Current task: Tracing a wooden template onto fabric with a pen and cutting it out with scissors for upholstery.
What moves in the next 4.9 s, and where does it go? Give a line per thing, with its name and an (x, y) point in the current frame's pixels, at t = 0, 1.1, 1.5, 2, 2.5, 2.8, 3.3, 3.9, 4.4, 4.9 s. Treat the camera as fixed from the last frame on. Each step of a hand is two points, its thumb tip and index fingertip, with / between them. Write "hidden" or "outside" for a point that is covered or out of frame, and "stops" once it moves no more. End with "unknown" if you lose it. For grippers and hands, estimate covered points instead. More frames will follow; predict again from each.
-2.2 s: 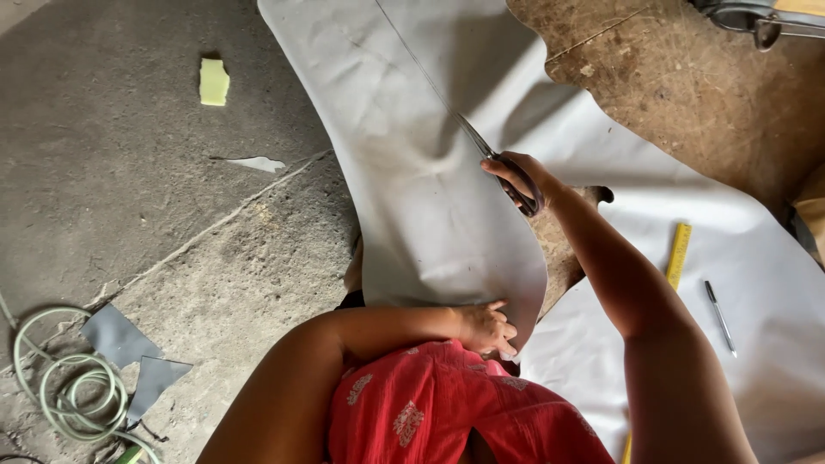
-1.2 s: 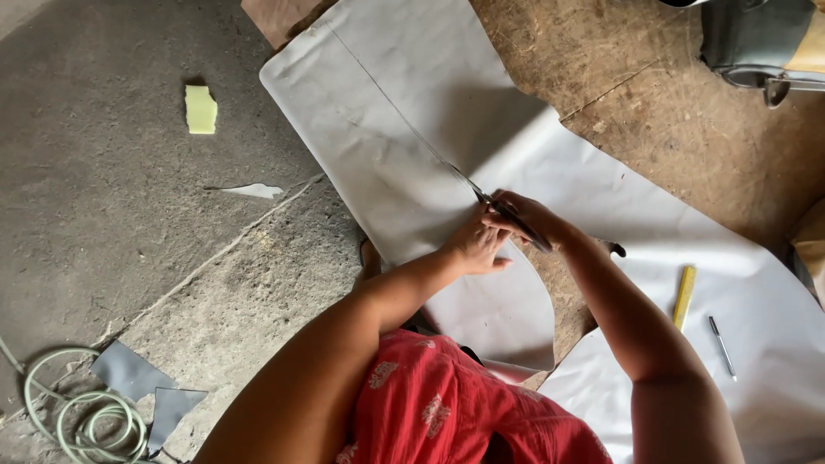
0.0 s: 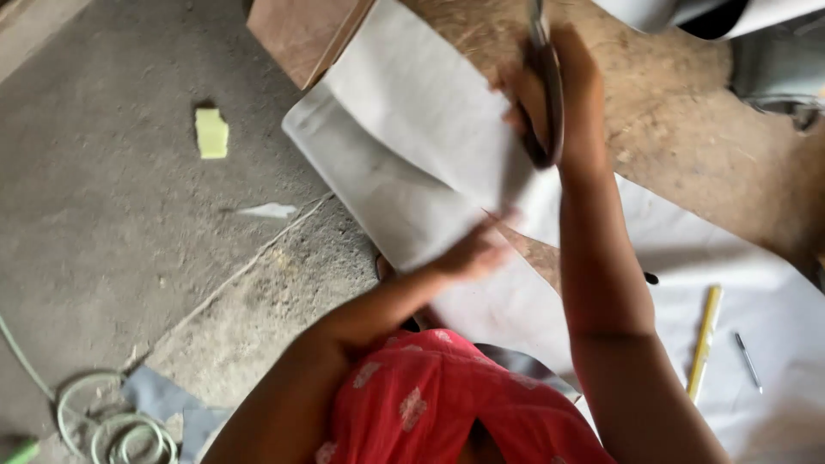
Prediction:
dark-handled scissors: (544, 71) (588, 347) (573, 370) (528, 382) (465, 383) (464, 380) (465, 383) (473, 385) (480, 388) (481, 396)
black vinyl panel with white backing: (432, 238) (604, 223) (518, 186) (501, 209) (479, 233) (473, 242) (476, 245) (478, 254) (477, 267) (475, 272)
left hand: (498, 248)/(499, 218) (718, 203)/(773, 155) (523, 328)/(539, 305) (486, 347)/(479, 338) (440, 355)/(450, 356) (435, 361)/(440, 362) (434, 366)/(434, 365) (416, 381)/(421, 378) (403, 390)/(415, 392) (381, 398)/(397, 401)
right hand: (508, 74)/(522, 80) (570, 343)/(594, 343) (567, 363)/(568, 355) (535, 371)/(514, 366) (467, 370)/(455, 364) (470, 366)/(457, 361) (470, 370)/(455, 371) (479, 370)/(464, 373) (485, 372)/(470, 373) (488, 375)/(472, 368)

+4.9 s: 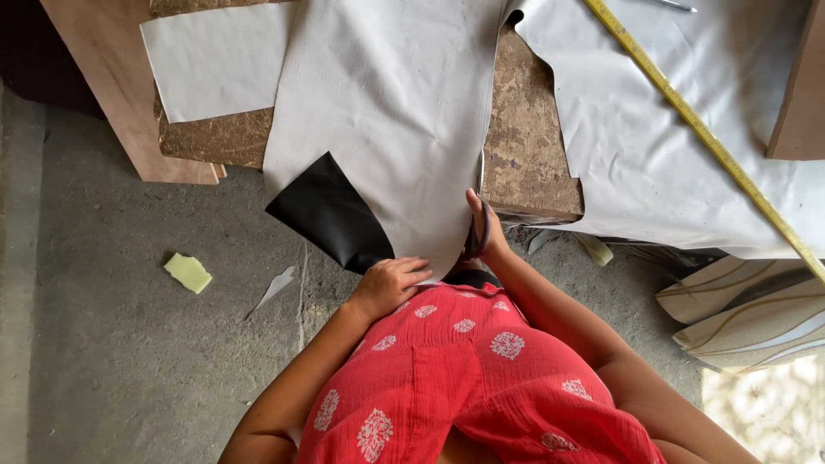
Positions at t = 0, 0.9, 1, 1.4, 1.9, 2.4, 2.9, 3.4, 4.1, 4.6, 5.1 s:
dark-handled scissors: (481, 210) (479, 225) (478, 225) (479, 220) (478, 210) (479, 198) (485, 192) (481, 190) (486, 194) (492, 181) (496, 172)
black vinyl panel with white backing: (383, 131) (384, 141) (384, 141) (387, 147) (389, 144) (390, 147) (388, 151) (386, 156) (386, 165) (387, 167) (383, 173)
left hand: (419, 285)/(432, 276) (417, 286)/(430, 282) (416, 284)/(428, 282) (409, 281)/(417, 278) (404, 276)/(415, 269) (416, 301)/(411, 276) (407, 307)/(405, 286) (400, 316)/(400, 292) (368, 325)/(376, 310) (358, 334)/(366, 319) (356, 343)/(362, 326)
right hand: (463, 186)/(461, 203) (459, 205)/(461, 223) (459, 205)/(459, 223) (461, 197)/(461, 216) (466, 184)/(460, 196) (471, 177)/(467, 188) (476, 168)/(476, 188) (468, 161)/(472, 180) (475, 168)/(469, 184) (482, 158)/(478, 174) (490, 145)/(485, 162)

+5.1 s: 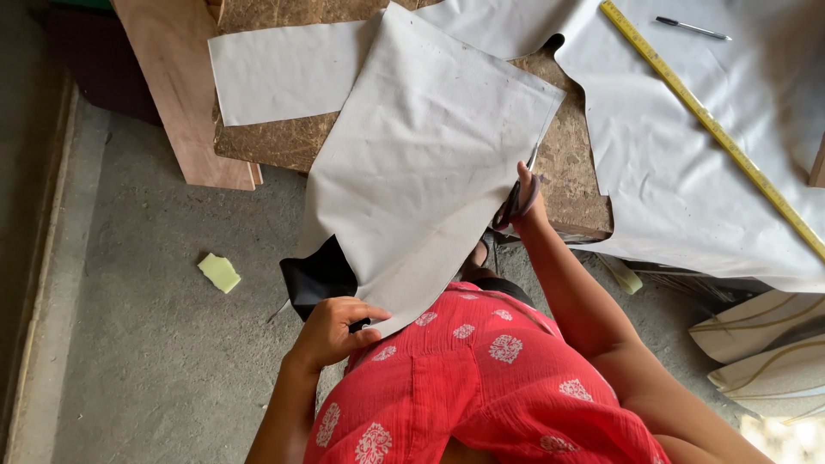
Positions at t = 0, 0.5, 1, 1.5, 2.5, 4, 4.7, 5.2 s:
dark-handled scissors: (525, 186) (536, 176) (541, 174) (546, 169) (629, 105) (639, 107) stops
black vinyl panel with white backing: (418, 174) (418, 183) (413, 185) (416, 183) (498, 104) (502, 85) (397, 108) (552, 24)
wooden template with rounded corner: (819, 168) (819, 168) (819, 168) (819, 168) (819, 168) outside outside outside
left hand: (382, 333)/(387, 321) (368, 336)/(374, 323) (349, 339)/(359, 324) (330, 333)/(345, 318) (383, 218)/(380, 219) (433, 140)/(415, 122) (273, 66)/(257, 64) outside
right hand: (520, 156)/(514, 175) (527, 144)/(522, 163) (536, 146)/(530, 159) (541, 139)/(530, 154) (601, 102)/(618, 112) outside (514, 151)/(464, 154) (791, 124)/(767, 120)

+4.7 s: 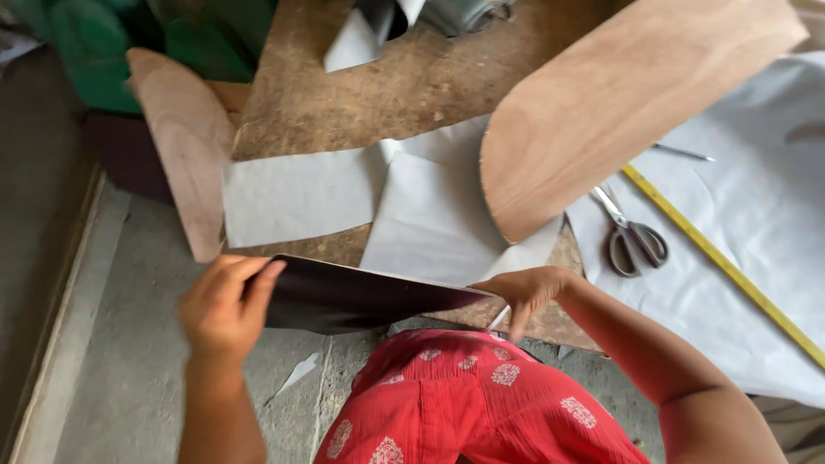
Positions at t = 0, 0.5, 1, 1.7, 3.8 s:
black vinyl panel with white backing: (393, 277) (535, 224) (659, 113) (591, 109) (706, 197)
left hand: (278, 264)/(263, 264) (319, 122)/(307, 129) (485, 105)/(475, 110) (456, 166)/(433, 155) (704, 335)/(690, 305)
right hand: (506, 311)/(460, 294) (772, 325)/(750, 310) unknown

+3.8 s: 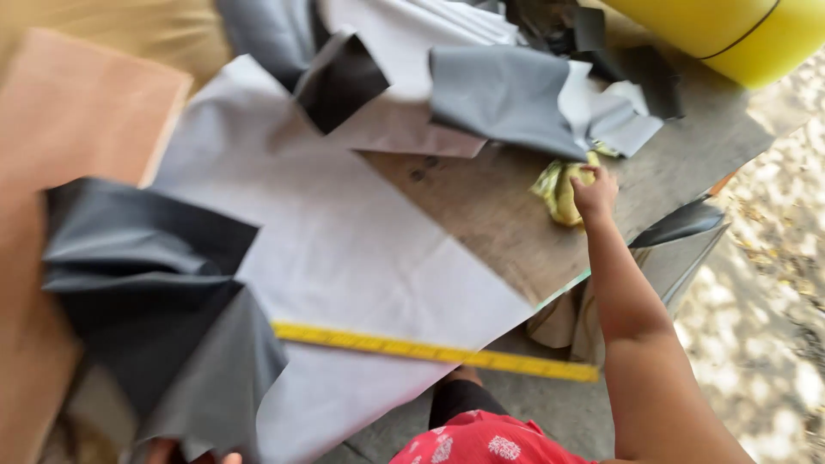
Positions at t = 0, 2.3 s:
black vinyl panel with white backing: (161, 309) (231, 371)
small grey-white fabric scrap: (619, 119) outside
left hand: (265, 437)/(243, 411) (156, 444)/(150, 457)
right hand: (574, 171)/(587, 162) outside

